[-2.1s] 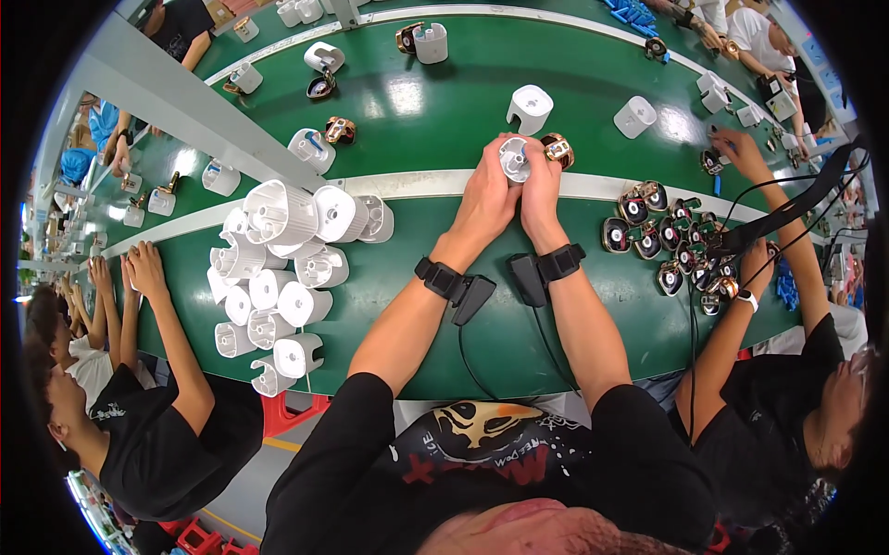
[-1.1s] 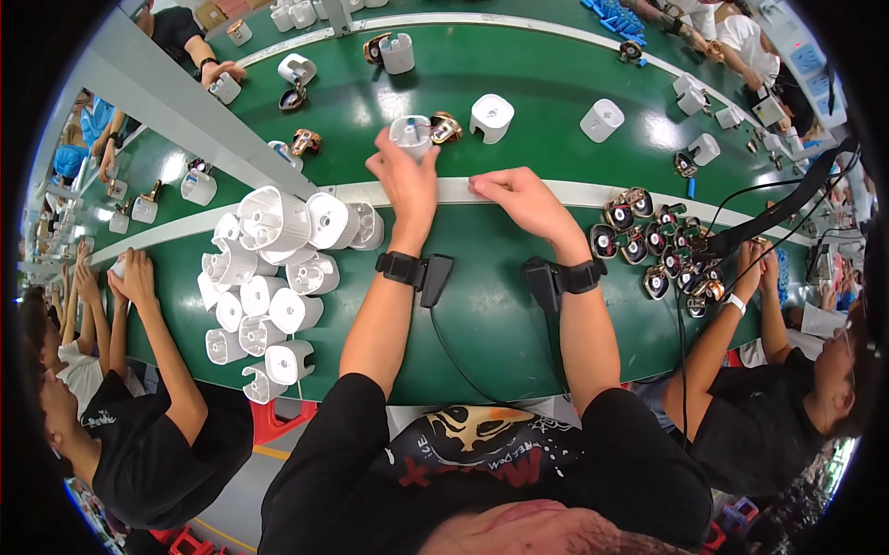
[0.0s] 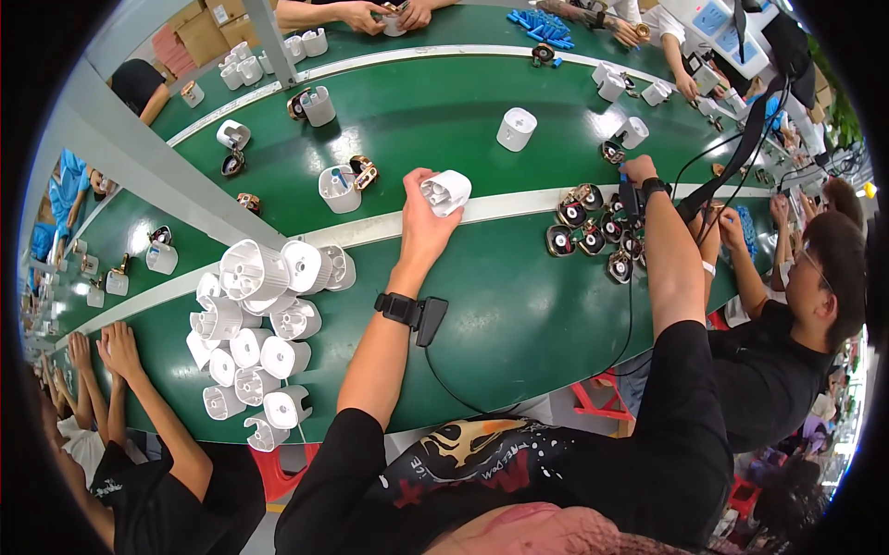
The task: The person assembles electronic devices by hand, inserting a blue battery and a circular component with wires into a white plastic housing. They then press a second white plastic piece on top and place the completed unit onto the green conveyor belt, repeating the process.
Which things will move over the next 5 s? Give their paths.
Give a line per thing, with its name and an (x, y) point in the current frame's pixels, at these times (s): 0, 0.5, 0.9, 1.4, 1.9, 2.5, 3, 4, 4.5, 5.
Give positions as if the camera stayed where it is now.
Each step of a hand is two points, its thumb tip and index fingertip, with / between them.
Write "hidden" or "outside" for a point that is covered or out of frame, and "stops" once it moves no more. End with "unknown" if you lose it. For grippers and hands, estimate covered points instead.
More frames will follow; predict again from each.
white plastic housing: (446, 191) (445, 187) (439, 189) (449, 188) (446, 189) (452, 190) (378, 172) (317, 186) stops
white plastic housing: (515, 129) (515, 129) (515, 129) (515, 129) (515, 129) (515, 129) (453, 129) (459, 200) (467, 194) (461, 198)
round speaker component with blue battery: (613, 151) (601, 122) (495, 141) (489, 136) (442, 146) (464, 149) (374, 141) (322, 152) stops
left hand: (466, 205)/(433, 169) (464, 200)/(425, 165) (455, 202)/(427, 166) (464, 209)/(446, 164) (465, 208)/(443, 175) (474, 211)/(452, 175) (411, 180)/(358, 159) (480, 221)/(461, 154) (476, 225)/(459, 160) (478, 223)/(466, 168)
right hand: (627, 164)/(634, 169) (602, 120)/(593, 117) (492, 148)/(483, 140) (473, 166)/(472, 152) (457, 177)/(452, 173) (462, 175)/(452, 177) (455, 143)/(469, 119) (508, 171)/(499, 170) (486, 177)/(475, 181) (488, 177)/(477, 182)

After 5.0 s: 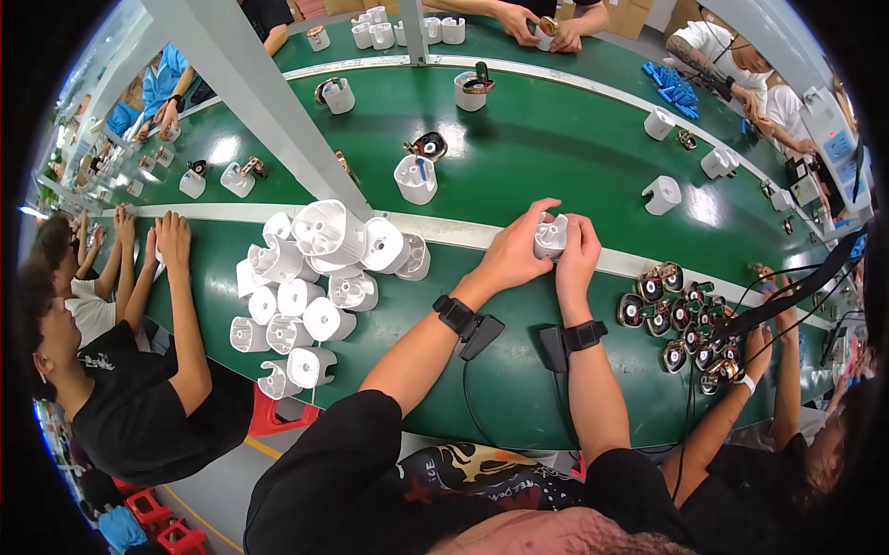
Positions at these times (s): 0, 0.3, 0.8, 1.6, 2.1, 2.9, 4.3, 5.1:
white plastic housing: (550, 236) (549, 236) (552, 235) (554, 236) (556, 233) (559, 233) (549, 213) (541, 218)
white plastic housing: (661, 194) (661, 194) (661, 194) (661, 194) (661, 194) (661, 194) (588, 216) (580, 216)
left hand: (550, 259)/(555, 203) (550, 259)/(556, 207) (550, 260)/(555, 213) (549, 259)/(553, 212) (548, 256)/(552, 213) (545, 256)/(551, 213) (554, 235)/(537, 186) (518, 204)/(520, 191)
right hand: (572, 218)/(561, 220) (573, 218)/(561, 220) (573, 218)/(561, 220) (572, 220)/(560, 221) (584, 211)/(591, 196) (579, 209)/(608, 182) (599, 218)/(583, 218) (588, 221)/(591, 205)

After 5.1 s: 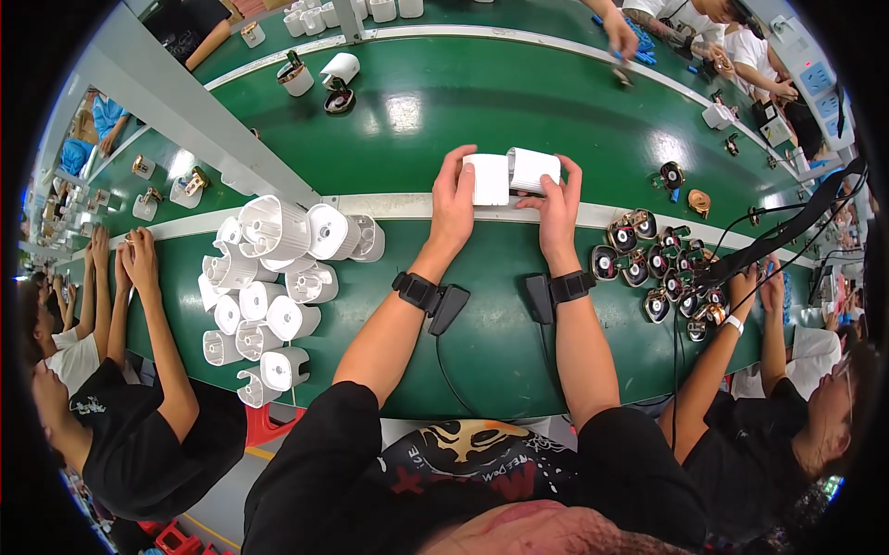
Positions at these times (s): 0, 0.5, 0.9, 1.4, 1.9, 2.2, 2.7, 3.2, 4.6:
white plastic housing: (485, 179) (481, 177) (478, 177) (478, 177) (471, 174) (450, 157) (451, 160) (460, 166) (474, 170)
white plastic housing: (533, 171) (523, 178) (519, 177) (519, 178) (514, 180) (508, 210) (488, 244) stops
round speaker component with blue battery: (671, 176) (671, 176) (671, 176) (671, 176) (671, 176) (671, 176) (671, 176) (614, 162) (545, 147)
left hand: (469, 166)/(471, 152) (486, 169)/(470, 145) (484, 169)/(468, 144) (483, 168)/(471, 145) (478, 167)/(464, 144) (464, 160)/(435, 137) (459, 159)/(431, 137) (472, 166)/(445, 142) (486, 193)/(477, 149)
right hand: (547, 174)/(549, 157) (525, 179)/(541, 174) (518, 178)/(537, 188) (513, 179)/(537, 190) (508, 182)/(531, 186) (513, 215)/(517, 172) (501, 268)/(483, 223) (617, 186)/(633, 177) (528, 160)/(524, 151)

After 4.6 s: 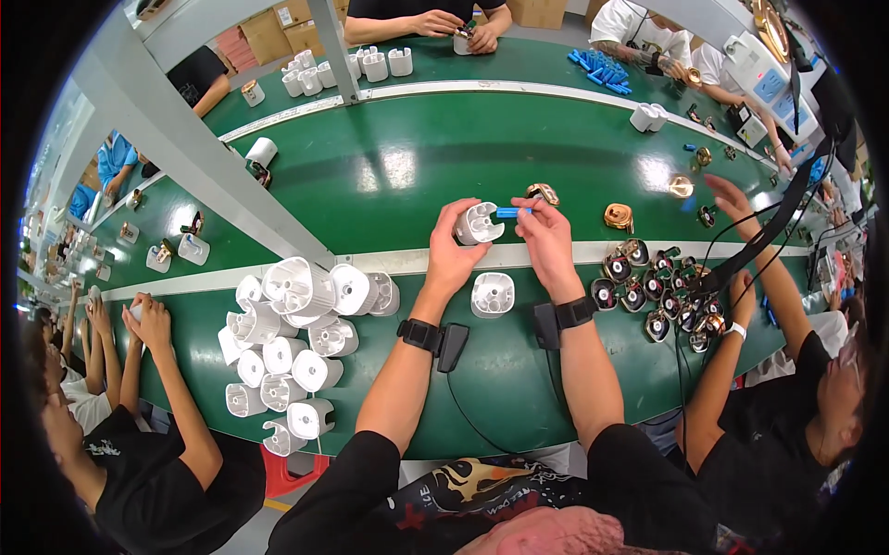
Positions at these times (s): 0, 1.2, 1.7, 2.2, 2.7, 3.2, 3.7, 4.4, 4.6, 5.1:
white plastic housing: (478, 223) (491, 229) (489, 232) (495, 229) (419, 208) (397, 212) stops
white plastic housing: (492, 294) (492, 294) (492, 294) (492, 294) (492, 294) (495, 291) (484, 231) (483, 229) (484, 229) (491, 231)
round speaker component with blue battery: (539, 197) (533, 196) (511, 203) (513, 197) (399, 180) (370, 203) stops
round speaker component with blue battery: (681, 186) (681, 186) (681, 186) (681, 186) (606, 167) (586, 168) (546, 208) (546, 196) (530, 194) (490, 204)
left hand: (489, 243)/(477, 203) (499, 251)/(494, 207) (505, 255)/(499, 208) (509, 253)/(500, 208) (443, 214)/(409, 192) (490, 318)/(503, 270) (505, 251)/(477, 218) (500, 241)/(473, 207) (499, 241)/(477, 208) (512, 249)/(486, 212)
right hand: (524, 209)/(519, 201) (511, 216)/(511, 217) (508, 214)/(505, 214) (503, 215)/(495, 208) (607, 172)/(616, 174) (589, 166)/(578, 163) (531, 207)/(521, 199) (509, 219)/(512, 218) (502, 223)/(504, 223) (505, 220)/(493, 210)

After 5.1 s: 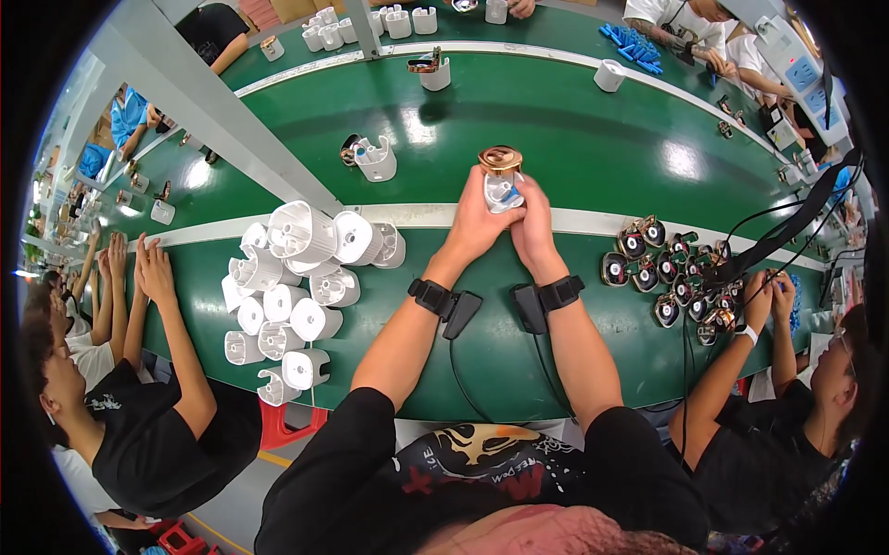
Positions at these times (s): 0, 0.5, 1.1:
white plastic housing: (503, 191) (507, 192) (435, 161)
round speaker component with blue battery: (500, 161) (495, 164) (428, 145)
left hand: (523, 212)/(499, 172) (522, 218)/(501, 167) (462, 181)/(416, 152)
right hand: (519, 181)/(508, 171) (523, 187)/(503, 175) (509, 187)/(500, 189)

